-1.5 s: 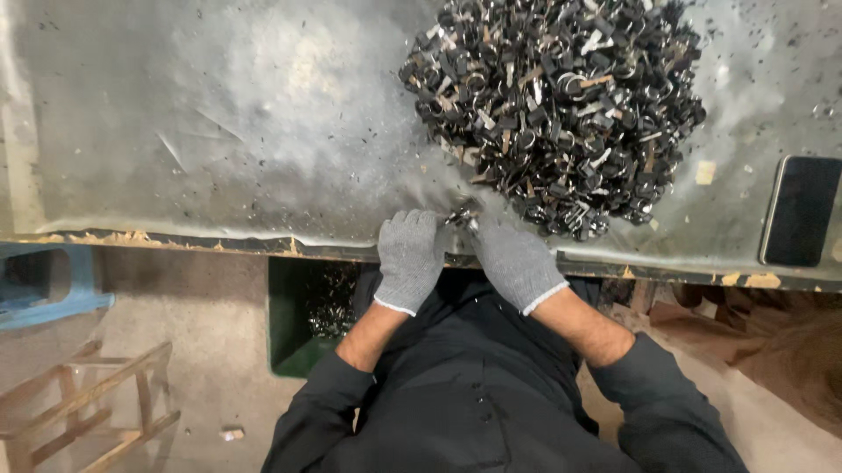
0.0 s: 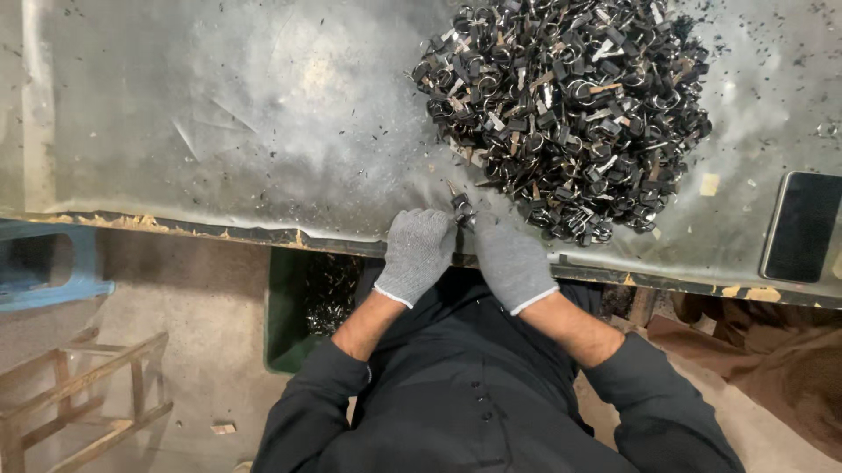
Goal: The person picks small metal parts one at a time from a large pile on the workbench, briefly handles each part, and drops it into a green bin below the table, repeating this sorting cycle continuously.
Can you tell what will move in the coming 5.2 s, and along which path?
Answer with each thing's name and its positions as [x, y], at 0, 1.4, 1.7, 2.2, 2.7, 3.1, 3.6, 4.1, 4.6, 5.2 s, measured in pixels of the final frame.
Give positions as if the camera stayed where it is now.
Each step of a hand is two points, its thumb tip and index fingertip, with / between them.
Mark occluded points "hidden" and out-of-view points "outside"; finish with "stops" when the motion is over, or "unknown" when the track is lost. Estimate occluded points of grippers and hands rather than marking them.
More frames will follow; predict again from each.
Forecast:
small metal hand tool: [470, 221] [480, 241] [480, 224] [474, 222] [479, 222] [470, 218] [465, 224] [468, 233] [466, 243] [470, 222]
black-headed keys on ring: hidden [479, 197] [459, 204] [467, 204] [466, 204] [459, 201] [458, 205] [464, 216] hidden hidden
black-headed keys on ring: hidden hidden hidden hidden hidden hidden hidden hidden [442, 212] [461, 202]
left hand: [452, 233]/[449, 229] [477, 214]/[476, 186] [449, 224]/[451, 200] [447, 226]/[446, 205] [447, 226]/[455, 214] [446, 222]/[452, 208] [446, 229]/[447, 220] [450, 239]/[445, 235] [436, 228]/[429, 221] [450, 222]/[444, 210]
right hand: [485, 227]/[489, 212] [486, 259]/[499, 222] [477, 240]/[491, 229] [470, 230]/[474, 209] [476, 233]/[479, 213] [477, 231]/[482, 200] [482, 229]/[484, 221] [468, 245]/[477, 227] [468, 255]/[474, 235] [466, 240]/[480, 217]

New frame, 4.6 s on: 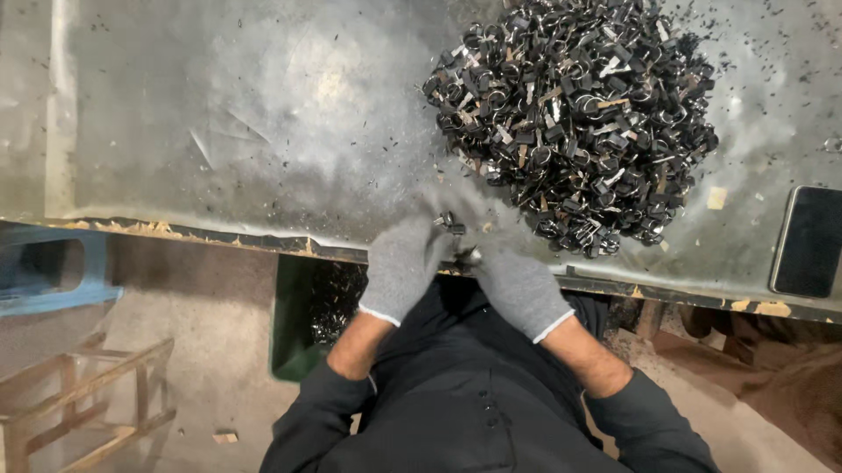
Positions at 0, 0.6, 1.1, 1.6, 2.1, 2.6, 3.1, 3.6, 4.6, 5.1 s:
small metal hand tool: [474, 255] [477, 234] [473, 231] [475, 227] [477, 224] [472, 224] [486, 234] [487, 237] [488, 243] [475, 231]
black-headed keys on ring: [450, 223] [469, 214] [464, 217] [466, 208] [473, 206] [478, 210] [472, 228] [472, 222] hidden hidden
black-headed keys on ring: hidden hidden hidden hidden hidden hidden hidden hidden [483, 199] [479, 216]
left hand: [444, 239]/[437, 232] [457, 233]/[452, 222] [456, 238]/[454, 225] [457, 228]/[459, 208] [457, 231]/[457, 221] [451, 237]/[464, 218] [455, 233]/[451, 228] [460, 238]/[455, 238] [465, 225]/[476, 199] [461, 232]/[463, 225]
right hand: [475, 267]/[482, 247] [473, 251]/[488, 228] [472, 246]/[480, 206] [481, 238]/[487, 214] [481, 235]/[487, 222] [477, 239]/[486, 232] [492, 242]/[496, 227] [488, 238]/[495, 221] [486, 258]/[500, 206] [486, 237]/[491, 235]

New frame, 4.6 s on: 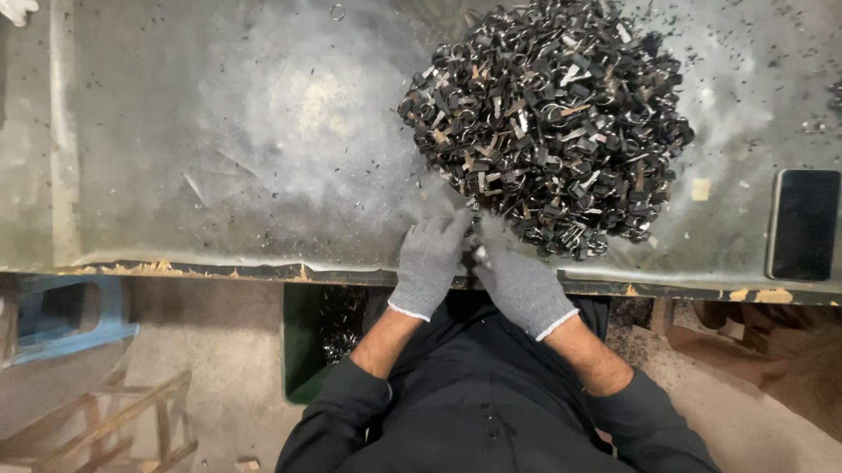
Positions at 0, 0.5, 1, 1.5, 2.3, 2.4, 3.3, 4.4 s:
small metal hand tool: [480, 254] [467, 242] [468, 239] [473, 238] [473, 253] [472, 252] [488, 239] [484, 236]
black-headed keys on ring: [471, 210] [469, 227] [467, 229] [468, 226] hidden hidden hidden hidden
left hand: [456, 237]/[464, 211] [453, 245]/[454, 237] [451, 246]/[456, 232] [451, 253]/[450, 239] [445, 255]/[456, 232] [455, 245]/[458, 237] [463, 242]/[462, 227] [452, 241]/[458, 224]
right hand: [479, 268]/[487, 216] [478, 247]/[484, 245] [475, 251]/[483, 243] [470, 252]/[478, 238] [473, 266]/[477, 235] [474, 267]/[478, 239] [485, 264]/[493, 258] [484, 250]/[494, 233]

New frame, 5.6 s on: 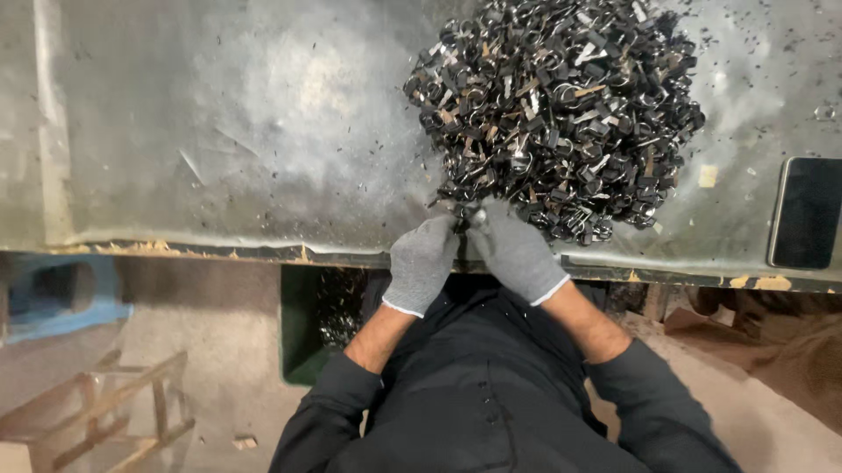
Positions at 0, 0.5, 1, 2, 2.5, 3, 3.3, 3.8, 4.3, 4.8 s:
small metal hand tool: [479, 218] [474, 221] [483, 218] [468, 238] [472, 229] [470, 225] [467, 222] [466, 224] [469, 235] [445, 258]
left hand: [452, 232]/[453, 218] [452, 238]/[457, 208] [452, 245]/[454, 222] [414, 213]/[410, 216] [451, 231]/[447, 206] [445, 232]/[449, 219] [445, 230]/[449, 208] [444, 234]/[444, 225] [453, 239]/[448, 242] [444, 214]/[451, 192]
right hand: [473, 233]/[483, 212] [481, 239]/[483, 222] [492, 239]/[497, 223] [473, 253]/[480, 235] [471, 243]/[472, 217] [478, 231]/[486, 227] [470, 235]/[479, 230] [473, 234]/[480, 213] [468, 243]/[475, 217] [453, 266]/[463, 254]

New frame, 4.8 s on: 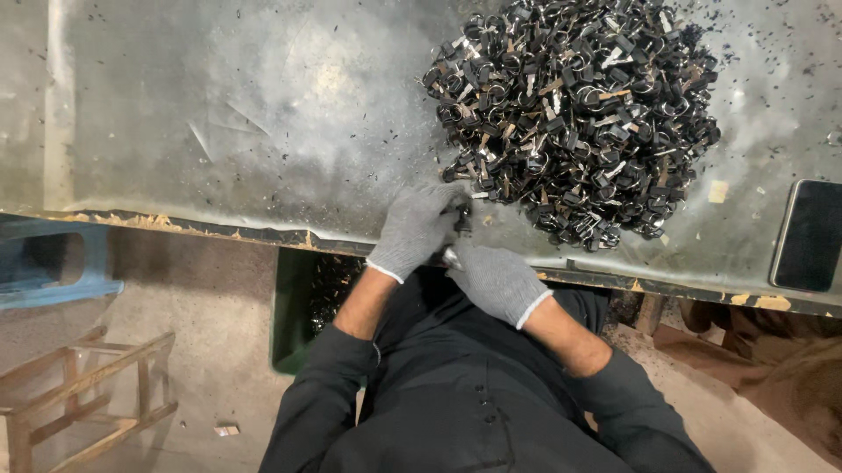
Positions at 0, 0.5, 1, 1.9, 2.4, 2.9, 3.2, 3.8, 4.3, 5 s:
small metal hand tool: [450, 256] [468, 224] [470, 223] [472, 227] [468, 230] [470, 239] [476, 236] [467, 234] [471, 229] [473, 221]
black-headed keys on ring: [462, 214] [458, 206] [463, 208] [472, 214] [465, 214] [477, 221] [477, 221] hidden hidden hidden
black-headed keys on ring: hidden hidden hidden hidden [451, 176] [451, 176] [451, 176] [445, 168] [459, 207] [460, 208]
left hand: [452, 212]/[462, 190] [453, 229]/[455, 218] [454, 230]/[454, 222] [454, 234]/[459, 223] [449, 234]/[453, 205] [456, 246]/[450, 242] [459, 244]/[450, 245] [458, 168]/[440, 172] [452, 230]/[452, 217] [450, 226]/[450, 209]
right hand: [457, 265]/[468, 253] [473, 237]/[474, 204] [480, 229]/[484, 215] [484, 232]/[493, 227] [469, 239]/[479, 224] [481, 247]/[487, 243] [476, 247]/[490, 228] [468, 249]/[476, 214] [467, 242]/[474, 202] [473, 237]/[476, 211]

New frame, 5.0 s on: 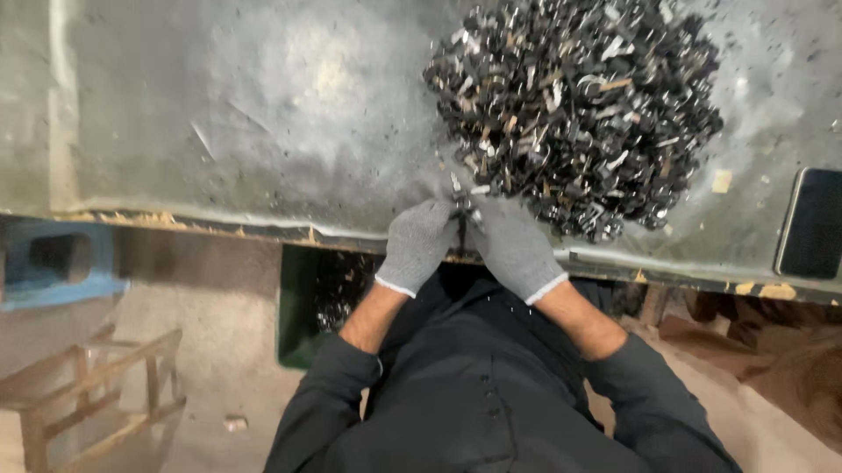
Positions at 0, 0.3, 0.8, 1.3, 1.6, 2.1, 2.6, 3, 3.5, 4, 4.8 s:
small metal hand tool: [475, 217] [473, 213] [475, 218] [477, 224] [474, 223] [470, 222] [477, 239] [483, 252] [484, 228] [477, 223] hidden
left hand: [452, 222]/[452, 205] [452, 224]/[453, 202] [449, 228]/[460, 208] [450, 230]/[449, 218] [447, 235]/[461, 213] [451, 228]/[452, 217] [448, 233]/[449, 220] [454, 226]/[466, 207] [463, 222]/[451, 187] [452, 229]/[455, 218] [446, 228]/[462, 208]
right hand: [475, 233]/[477, 207] [479, 228]/[486, 221] [470, 236]/[476, 228] [480, 239]/[488, 225] [478, 239]/[479, 232] [471, 239]/[479, 222] [478, 234]/[480, 225] [483, 264]/[488, 245] [483, 243]/[480, 225] [477, 234]/[484, 223] [474, 235]/[484, 225]

